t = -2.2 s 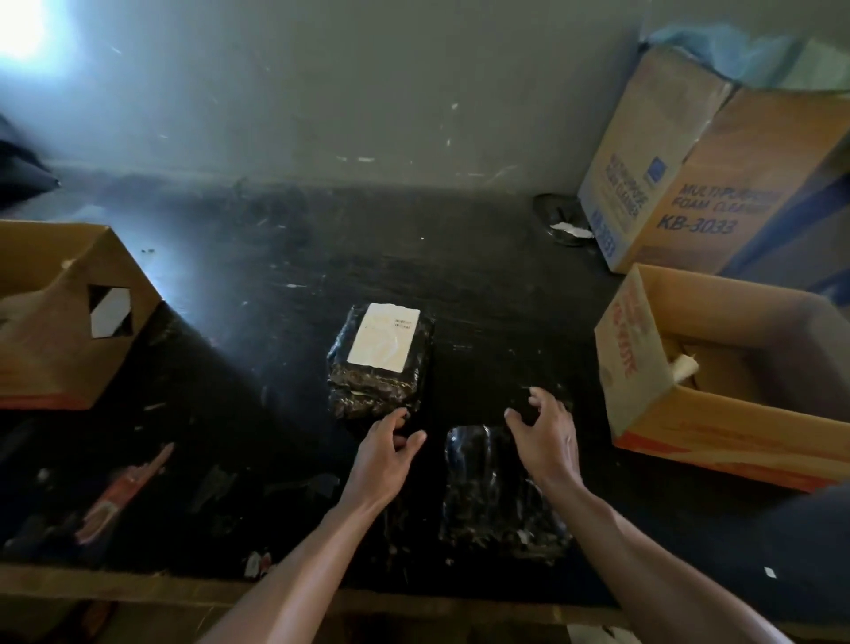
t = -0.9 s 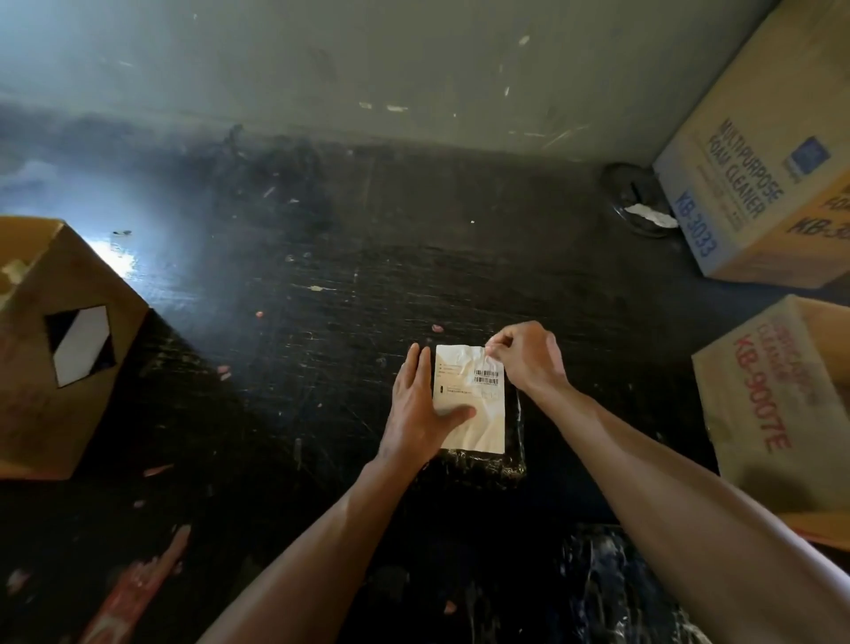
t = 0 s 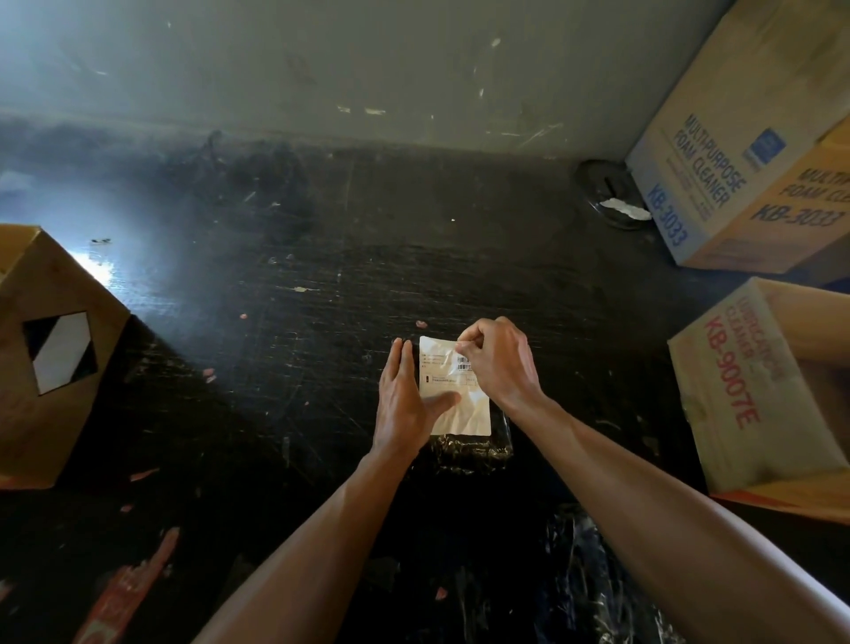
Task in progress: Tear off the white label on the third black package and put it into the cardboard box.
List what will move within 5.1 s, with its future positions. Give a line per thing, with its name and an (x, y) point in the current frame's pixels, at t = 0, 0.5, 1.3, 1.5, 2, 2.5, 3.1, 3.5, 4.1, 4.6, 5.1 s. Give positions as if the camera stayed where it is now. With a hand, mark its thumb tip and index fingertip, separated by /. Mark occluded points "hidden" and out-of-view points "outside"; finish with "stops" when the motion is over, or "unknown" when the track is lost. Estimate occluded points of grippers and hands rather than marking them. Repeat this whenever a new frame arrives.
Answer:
white paper label: (454, 385) (451, 382) (454, 389) (453, 391) (457, 400) (465, 393) (465, 405) (470, 407) (486, 416) (496, 427) (617, 383)
left hand: (457, 394)/(400, 340) (453, 389)/(396, 338) (431, 432)/(413, 352) (431, 431)/(415, 353) (433, 430)/(418, 357) (423, 430)/(445, 360) (422, 434)/(440, 369) (420, 435)/(439, 372) (421, 436)/(440, 373) (421, 438)/(438, 373) (444, 436)/(450, 366)
right hand: (463, 339)/(460, 343) (471, 339)/(472, 342) (480, 345)/(479, 343) (486, 352)/(486, 349) (496, 368)/(497, 360) (508, 366)/(508, 359) (516, 377)/(515, 367) (523, 381)/(524, 369) (535, 389)/(535, 380) (548, 401)/(547, 395) (681, 343)/(687, 334)

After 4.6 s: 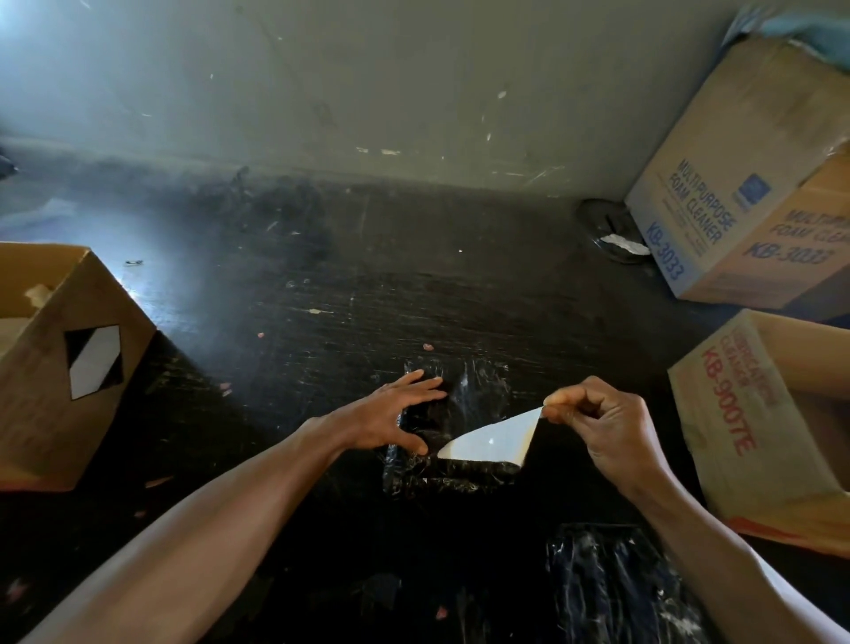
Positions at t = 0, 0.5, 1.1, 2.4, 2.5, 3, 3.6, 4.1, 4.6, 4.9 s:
white paper label: (497, 441) (608, 400) outside outside outside outside (836, 467) stops
left hand: (426, 451)/(443, 391) (447, 448)/(454, 383) (697, 398)/(692, 357) outside outside outside outside (819, 384)/(791, 335) (498, 346)/(476, 305) (432, 400)/(402, 364)
right hand: (545, 415)/(544, 409) (669, 363)/(674, 355) outside outside outside outside outside outside (636, 363)/(650, 341) (506, 390)/(533, 371)

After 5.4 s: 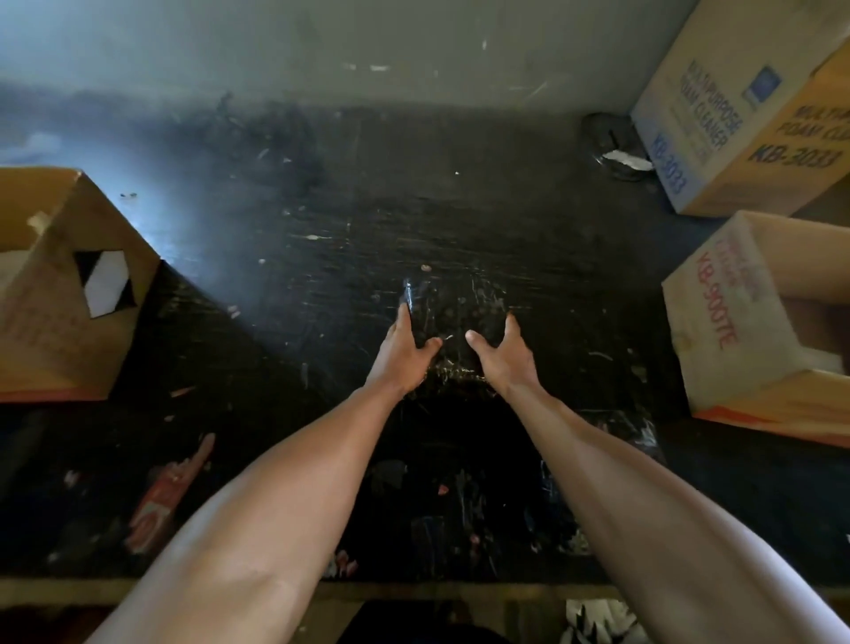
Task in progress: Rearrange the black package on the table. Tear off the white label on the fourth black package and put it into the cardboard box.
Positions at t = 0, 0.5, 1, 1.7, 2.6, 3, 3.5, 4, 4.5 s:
black plastic-wrapped package: (456, 323) (445, 428) (442, 488) (441, 467) stops
left hand: (441, 337)/(415, 301) (432, 452)/(403, 402) (424, 501)/(394, 452) (417, 320)/(386, 281) (432, 322)/(409, 284) (442, 335)/(408, 287) (442, 334)/(409, 288) (438, 357)/(407, 308) (439, 366)/(412, 308)
right hand: (470, 329)/(515, 314) (462, 440)/(509, 410) (457, 495)/(503, 454) (488, 318)/(515, 288) (457, 301)/(456, 297) (455, 300)/(454, 300) (455, 298)/(452, 300) (455, 293)/(453, 299) (464, 295)/(463, 298)

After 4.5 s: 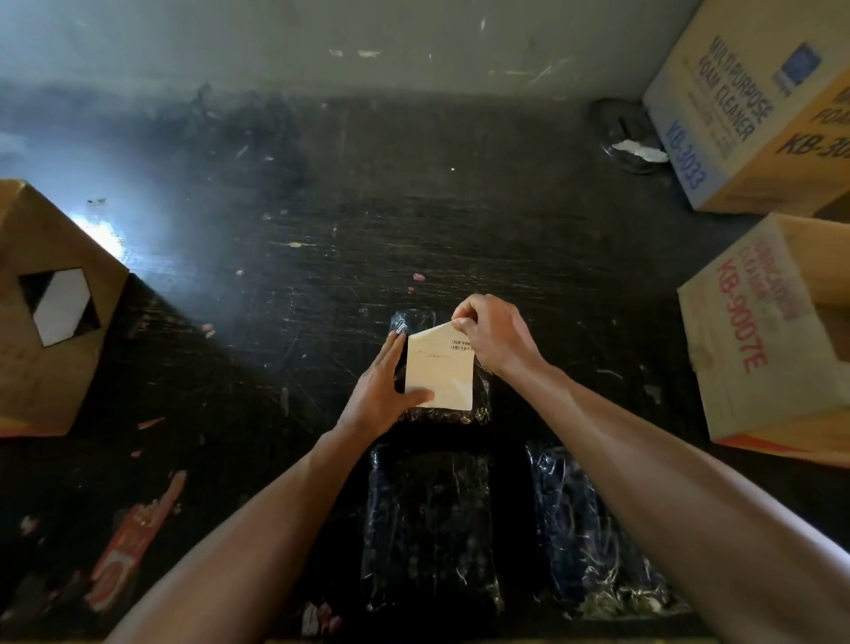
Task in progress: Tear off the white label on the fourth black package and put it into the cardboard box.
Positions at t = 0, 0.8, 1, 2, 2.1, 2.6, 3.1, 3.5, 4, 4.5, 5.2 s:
white paper label: (441, 368) (457, 375) (461, 376) (686, 281) (735, 281) outside outside outside outside outside outside
left hand: (430, 395)/(400, 329) (427, 418)/(409, 349) (427, 418)/(410, 348) (456, 371)/(429, 320) (483, 362)/(458, 310) (820, 342)/(780, 277) outside outside outside stops
right hand: (458, 316)/(456, 321) (479, 319)/(475, 321) (487, 327)/(482, 328) (741, 265)/(741, 255) (796, 267)/(797, 252) outside outside outside outside outside outside

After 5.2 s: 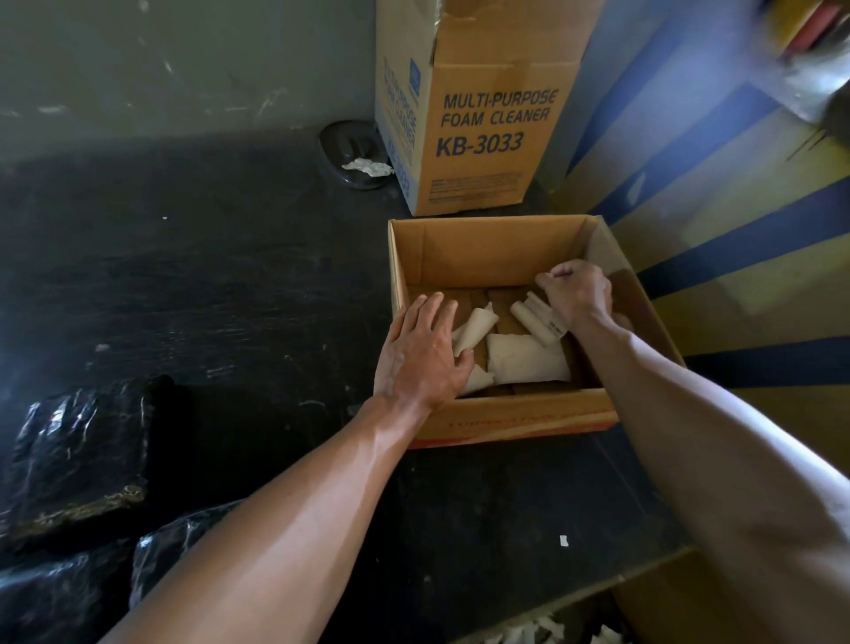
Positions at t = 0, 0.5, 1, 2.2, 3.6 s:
black plastic-wrapped package: (80, 458) (80, 458) (80, 458) (35, 465) outside
left hand: (473, 342)/(452, 290) (421, 311)/(387, 257) (76, 373)/(21, 324) outside outside
right hand: (544, 276)/(547, 279) (507, 289)/(529, 273) (225, 326)/(284, 280) (26, 511)/(131, 424) outside/(44, 636)

